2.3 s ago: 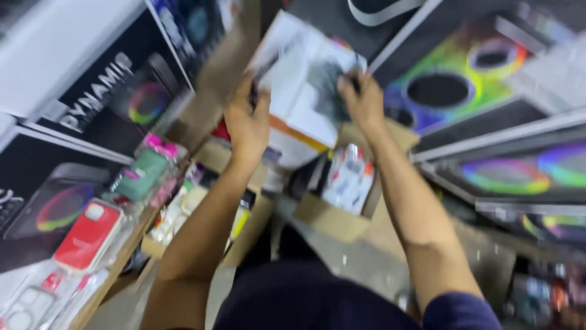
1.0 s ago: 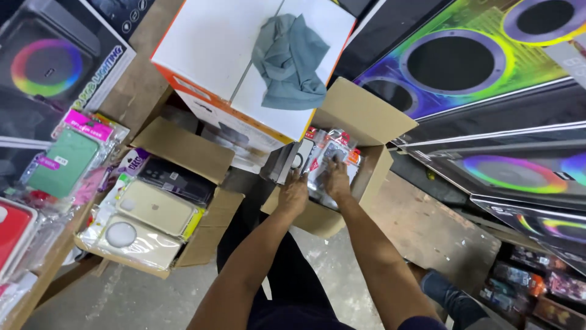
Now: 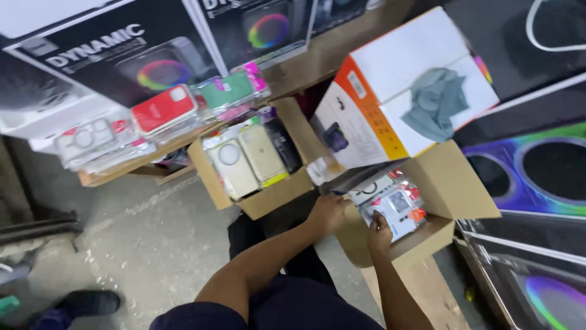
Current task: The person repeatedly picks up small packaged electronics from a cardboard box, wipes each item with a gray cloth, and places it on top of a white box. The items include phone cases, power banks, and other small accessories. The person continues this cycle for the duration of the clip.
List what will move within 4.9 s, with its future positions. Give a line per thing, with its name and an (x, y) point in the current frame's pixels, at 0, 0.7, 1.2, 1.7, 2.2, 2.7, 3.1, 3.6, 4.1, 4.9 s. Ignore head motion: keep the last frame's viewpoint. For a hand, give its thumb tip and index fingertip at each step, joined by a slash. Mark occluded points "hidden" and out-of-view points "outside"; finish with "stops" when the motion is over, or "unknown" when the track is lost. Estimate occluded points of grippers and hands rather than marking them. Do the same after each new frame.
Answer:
packaged red phone case: (164, 109) (164, 109) (164, 109) (160, 103) (159, 101) (158, 100) (155, 97) (184, 95) (281, 95) (498, 43)
left hand: (344, 212)/(350, 205) (214, 145)/(218, 132) (159, 149)/(156, 145) (146, 120)/(160, 136) (147, 119)/(159, 134) (142, 115)/(158, 134) (131, 111)/(147, 133) (173, 97)/(160, 105) (277, 98)/(251, 74) (469, 39)/(440, 7)
right hand: (375, 221)/(373, 212) (297, 160)/(292, 152) (216, 135)/(211, 124) (180, 99)/(196, 114) (167, 84)/(188, 106) (169, 88)/(183, 101) (177, 89)/(184, 98) (230, 83)/(232, 89) (348, 103)/(342, 105) (531, 61)/(499, 71)

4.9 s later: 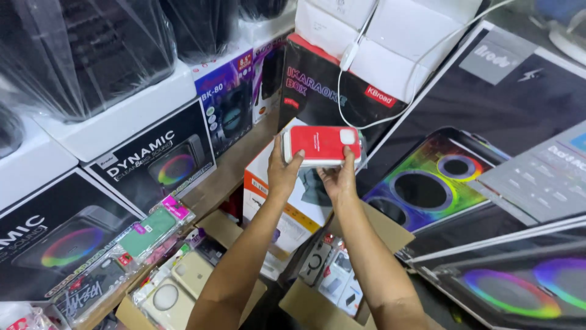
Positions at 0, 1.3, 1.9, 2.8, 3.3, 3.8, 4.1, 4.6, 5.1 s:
gray cloth: (313, 186) (311, 172) (322, 205) (314, 186) (314, 172) (323, 177) (329, 192) (311, 187) (302, 185)
packaged red phone case: (322, 145) (317, 130) (317, 132) (295, 180) (297, 183) (298, 186) (302, 186) (293, 185) (306, 190)
left hand: (303, 150)/(279, 135) (305, 143)/(288, 119) (305, 145)/(302, 126) (294, 196)/(292, 173) (294, 199)/(287, 164) (294, 202)/(295, 184) (294, 201)/(295, 185) (293, 201)/(293, 185) (292, 205)/(289, 184)
right hand: (348, 146)/(339, 153) (313, 179)/(315, 160) (331, 203)/(327, 194) (322, 191)/(322, 180) (319, 179)/(319, 173) (325, 186)/(331, 176) (327, 205)/(333, 192) (313, 193)/(316, 180) (298, 199)/(301, 185)

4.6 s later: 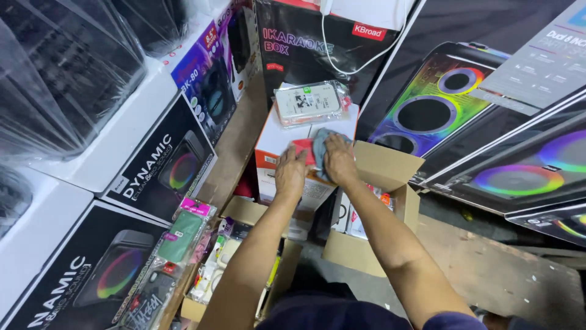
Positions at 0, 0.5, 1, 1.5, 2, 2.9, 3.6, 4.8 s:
gray cloth: (321, 147) (313, 149) (348, 156) (379, 169) (316, 145) (325, 151) (338, 144) (338, 144)
packaged red phone case: (307, 151) (321, 151) (318, 150) (334, 152) (317, 147) (313, 147) (325, 156) (388, 204)
left hand: (311, 167)/(305, 151) (310, 171)/(301, 152) (308, 181)/(307, 151) (316, 159)/(317, 145) (299, 151)/(295, 139) (294, 148)/(292, 138) (318, 186)/(325, 167) (366, 234)/(360, 219)
right hand: (326, 152)/(325, 139) (315, 164)/(313, 149) (355, 164)/(352, 152) (387, 168)/(389, 157) (319, 155)/(318, 142) (334, 158)/(330, 147) (366, 144)/(342, 149) (395, 235)/(401, 230)

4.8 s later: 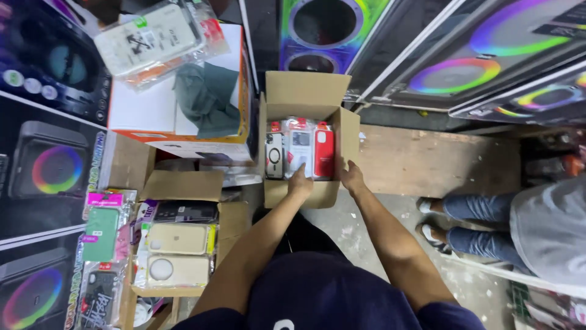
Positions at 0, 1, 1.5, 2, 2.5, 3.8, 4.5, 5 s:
gray cloth: (207, 98) (210, 104) (216, 86) (167, 105) (194, 94) (153, 104) (236, 93) (182, 86)
packaged white phone case with black arrow print: (154, 41) (173, 44) (191, 109) (204, 109) (187, 119) (212, 92) (200, 103) (73, 112)
left hand: (312, 178)/(305, 164) (163, 76)/(160, 56) (202, 132)/(185, 115) (200, 151)/(182, 123) (183, 142)/(184, 124) (176, 116)/(165, 98) (175, 117)/(160, 100) (75, 131)/(57, 108)
right hand: (342, 169)/(349, 161) (224, 121)/(215, 106) (244, 87)/(237, 69) (187, 121)/(179, 103) (214, 111)/(206, 93) (165, 128)/(160, 113) (252, 111)/(242, 97) (188, 91)/(186, 80)

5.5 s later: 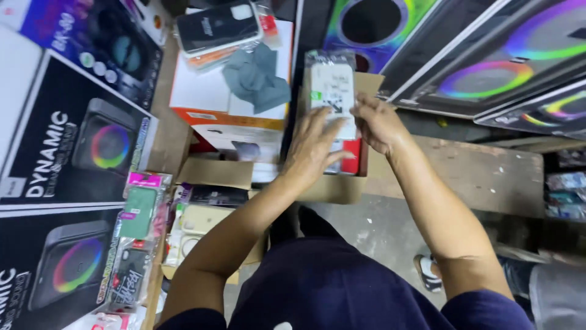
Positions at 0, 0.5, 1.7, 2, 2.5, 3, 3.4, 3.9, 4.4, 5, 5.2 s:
gray cloth: (257, 79) (257, 79) (235, 79) (264, 87) (233, 71) (242, 61) (250, 58) (283, 82) (304, 70) (220, 87) (254, 56)
packaged white phone case with black arrow print: (331, 96) (350, 136) (329, 139) (329, 139) (329, 139) (329, 139) (329, 139) (329, 139) (329, 139) (329, 139) hidden
packaged black phone case: (218, 27) (218, 27) (217, 24) (212, 30) (225, 91) (226, 91) (227, 90) (236, 90) (234, 75) (255, 85) (234, 96)
left hand: (351, 153)/(345, 120) (335, 158)/(334, 147) (204, 53)/(204, 33) (209, 58)/(201, 41) (227, 114)/(220, 98) (230, 115)/(219, 99) (229, 115)/(221, 98) (231, 115)/(228, 98) (225, 99)/(223, 84) (224, 95)/(223, 87) (224, 92)/(223, 83)
right hand: (351, 108)/(346, 98) (366, 147)/(364, 134) (250, 97)/(241, 85) (281, 94)/(277, 84) (247, 84)/(247, 71) (256, 73)/(257, 63) (261, 75)/(262, 58) (287, 102)/(289, 90) (312, 84)/(310, 77) (229, 108)/(219, 89) (259, 77)/(257, 56)

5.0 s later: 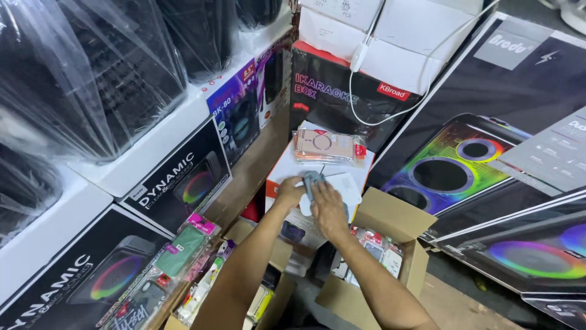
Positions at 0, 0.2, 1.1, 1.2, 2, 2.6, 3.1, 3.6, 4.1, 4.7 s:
gray cloth: (312, 182) (344, 171) (342, 178) (334, 182) (337, 185) (337, 185) (331, 177) (344, 194) (332, 171) (326, 175)
packaged black phone case: (337, 191) (320, 192) (306, 192) (303, 177) (401, 267) (384, 268) (393, 258) stops
packaged pink phone case with ring: (327, 144) (327, 144) (327, 144) (327, 144) (327, 144) (327, 144) (335, 140) (334, 148) (315, 187) (324, 188)
left hand: (306, 187)/(306, 180) (309, 185)/(310, 179) (290, 180)/(283, 169) (295, 184)/(292, 172) (376, 275)/(373, 262) (368, 277)/(371, 263) (312, 164)/(317, 145) (321, 159)/(321, 148) (312, 208)/(308, 188) (304, 202)/(310, 190)
right hand: (313, 200)/(311, 183) (342, 187)/(346, 171) (348, 187)/(348, 177) (339, 177)/(342, 172) (409, 275)/(411, 264) (389, 282)/(394, 273) (331, 199)/(335, 182) (350, 208)/(346, 203) (324, 187)/(329, 175) (316, 189)/(314, 177)

